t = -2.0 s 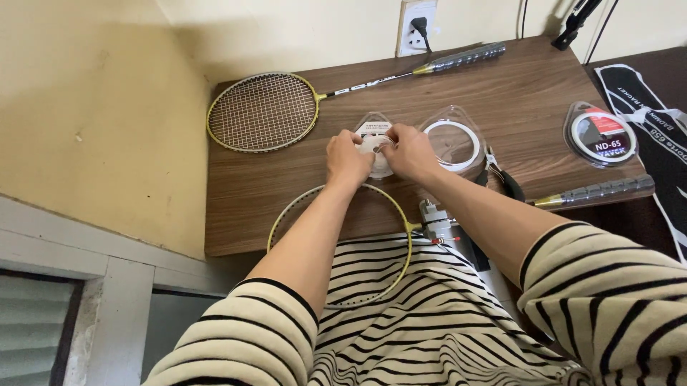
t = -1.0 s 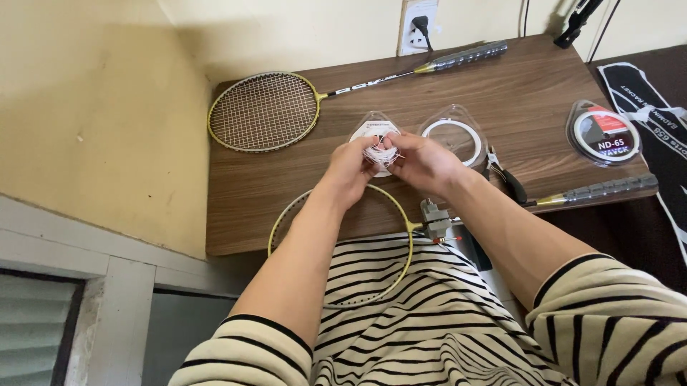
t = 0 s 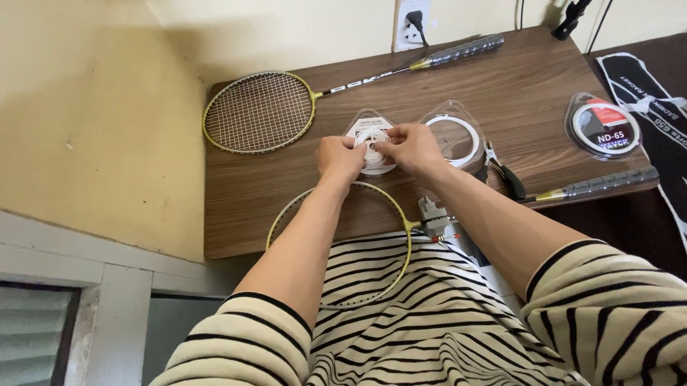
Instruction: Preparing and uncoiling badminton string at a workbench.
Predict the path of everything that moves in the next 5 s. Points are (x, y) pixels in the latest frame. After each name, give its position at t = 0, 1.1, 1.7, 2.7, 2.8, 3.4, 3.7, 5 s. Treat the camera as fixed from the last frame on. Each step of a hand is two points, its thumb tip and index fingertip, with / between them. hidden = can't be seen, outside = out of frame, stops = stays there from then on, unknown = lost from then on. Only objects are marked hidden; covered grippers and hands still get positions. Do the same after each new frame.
clear plastic package lid: (450, 134) (450, 134) (450, 134) (450, 134) (450, 134) (450, 134) (450, 134) (437, 106)
white string coil: (450, 140) (450, 140) (450, 140) (441, 143) (441, 142) (443, 142) (450, 112) hidden
right hand: (378, 147)/(387, 137) (376, 155)/(381, 144) (423, 166)/(432, 163) (426, 170)/(438, 162) (425, 161)/(438, 158) (430, 169)/(443, 160) (448, 119)/(452, 120) (467, 102)/(468, 86)

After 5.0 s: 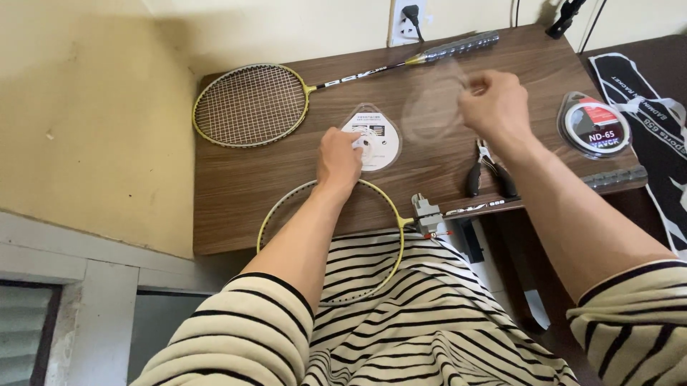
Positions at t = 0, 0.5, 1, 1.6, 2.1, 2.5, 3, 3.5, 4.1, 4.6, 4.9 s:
small bundle of white string: (366, 142) (362, 140) (357, 135) (366, 137) (371, 139) (372, 132) (360, 144) (364, 159) (359, 175) (371, 182) (374, 183)
string package half with ND-65 card: (370, 139) (370, 139) (370, 139) (372, 137) (374, 138) (372, 133) (361, 144) (362, 158) (360, 169) (369, 180) (373, 180)
clear plastic package lid: (435, 104) (361, 122) (365, 131) (370, 133) (374, 135) (373, 126) (359, 139) (362, 155) (360, 167) (369, 180) (372, 179)
left hand: (359, 150)/(360, 134) (359, 147)/(364, 132) (356, 147)/(339, 127) (342, 137)/(343, 130) (352, 139)/(344, 128) (348, 130)/(339, 119) (338, 150)/(324, 119) (342, 160)/(330, 127) (334, 148)/(338, 143) (337, 157)/(343, 145) (340, 159)/(348, 149)
right hand: (465, 100)/(466, 85) (361, 141)/(363, 126) (359, 150)/(364, 128) (356, 156)/(369, 129) (381, 152)/(395, 137) (410, 127)/(415, 123) (394, 149)/(402, 111) (391, 146)/(396, 129) (388, 153)/(383, 144) (389, 154)/(384, 149) (398, 150)/(381, 154)

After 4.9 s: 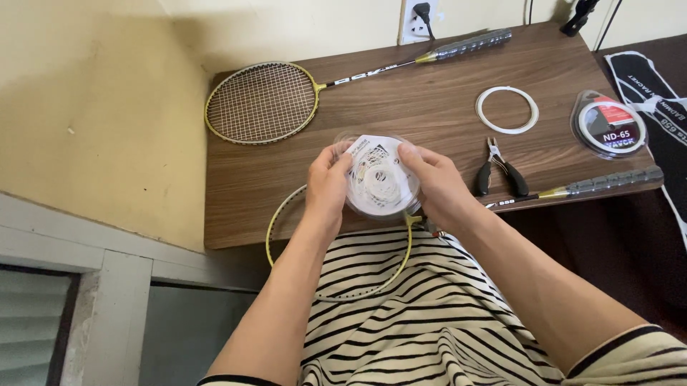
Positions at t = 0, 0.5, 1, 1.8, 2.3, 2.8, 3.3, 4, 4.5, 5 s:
string package half with ND-65 card: (380, 176) (382, 174) (382, 175) (365, 152) (384, 144) (387, 159) (384, 159) (390, 170) stops
clear plastic package lid: (380, 175) (382, 173) (382, 174) (363, 157) (383, 146) (386, 159) (383, 158) (389, 168) stops
left hand: (348, 155)/(355, 146) (347, 145)/(355, 140) (348, 146)/(355, 141) (356, 138)/(381, 150) (358, 153)/(373, 148) (363, 162)/(371, 141) (360, 165)/(361, 136) (370, 170)/(359, 137) (372, 168)/(367, 138) (371, 164)/(368, 140)
right hand: (406, 146)/(388, 150) (411, 139)/(386, 147) (420, 146)/(399, 156) (389, 187)/(384, 159) (430, 145)/(419, 150) (430, 148)/(415, 158) (425, 152)/(404, 159) (419, 154)/(398, 161) (413, 160)/(399, 163) (414, 160)/(401, 165)

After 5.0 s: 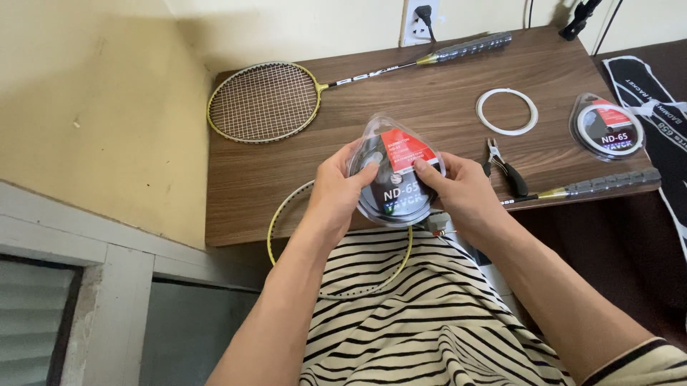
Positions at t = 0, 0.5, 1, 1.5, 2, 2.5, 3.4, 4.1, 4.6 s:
small bundle of white string: hidden hidden hidden hidden (373, 168) (378, 167) (386, 165) (396, 169) (399, 173)
string package half with ND-65 card: (396, 172) (391, 172) (391, 173) (400, 155) (368, 166) (376, 173) (383, 162) (390, 167) (395, 170)
clear plastic package lid: (395, 170) (391, 171) (390, 171) (400, 149) (374, 162) (403, 143) (386, 156) (391, 164) (396, 168)
left hand: (377, 164)/(374, 139) (366, 158)/(370, 141) (372, 159)/(370, 141) (370, 153)/(344, 145) (320, 140)/(372, 135) (337, 153)/(373, 144) (344, 142)/(382, 136) (362, 150)/(379, 146) (383, 157)/(380, 141)
right hand: (419, 160)/(406, 165) (430, 150)/(405, 163) (428, 160)/(408, 166) (420, 161)/(425, 147) (378, 196)/(381, 162) (406, 158)/(404, 149) (388, 190)/(393, 163) (390, 185)/(414, 159) (392, 177)/(425, 140)

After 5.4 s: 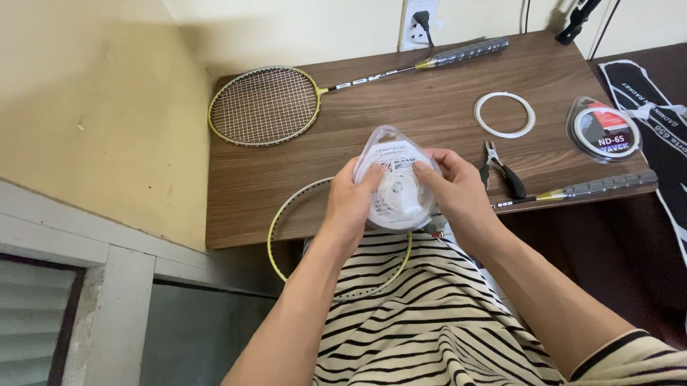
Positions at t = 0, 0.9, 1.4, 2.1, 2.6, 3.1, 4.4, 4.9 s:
small bundle of white string: (397, 189) (394, 186) (393, 178) (394, 172) (400, 171) (421, 154) (513, 77) (516, 83)
string package half with ND-65 card: (395, 181) (394, 184) (390, 175) (391, 172) (397, 169) (419, 152) (511, 76) (515, 82)
clear plastic package lid: (395, 178) (394, 182) (390, 173) (391, 170) (397, 167) (419, 150) (513, 74) (517, 79)
left hand: (379, 165)/(383, 157) (375, 167)/(376, 161) (381, 181)/(376, 168) (380, 176)/(376, 165) (379, 167)/(375, 163) (375, 171)/(362, 166) (352, 214)/(359, 210) (349, 214)/(357, 209)
right hand: (419, 164)/(413, 158) (414, 174)/(403, 178) (426, 165)/(407, 173) (421, 165)/(405, 169) (425, 165)/(417, 162) (443, 151)/(440, 151) (540, 81)/(563, 87) (568, 69)/(580, 69)

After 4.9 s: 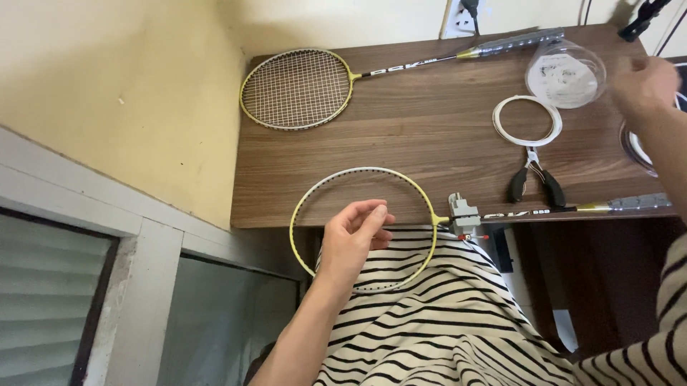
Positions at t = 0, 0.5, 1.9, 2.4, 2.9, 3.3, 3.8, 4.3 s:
ND-65 package with white coil on top: (642, 142) (651, 139) (670, 205) stops
left hand: (380, 209)/(387, 205) (374, 215)/(381, 212) (327, 276)/(298, 240) (339, 281)/(313, 246) (375, 301)/(374, 289) (378, 302)/(374, 294) (384, 296)/(377, 288) (380, 300)/(376, 289)
right hand: (625, 72)/(638, 72) (636, 152)/(661, 158) (446, 253)/(435, 250) (413, 276)/(406, 273) (405, 285)/(402, 277) (402, 287)/(401, 282) (411, 291)/(412, 288) (419, 286)/(414, 274)

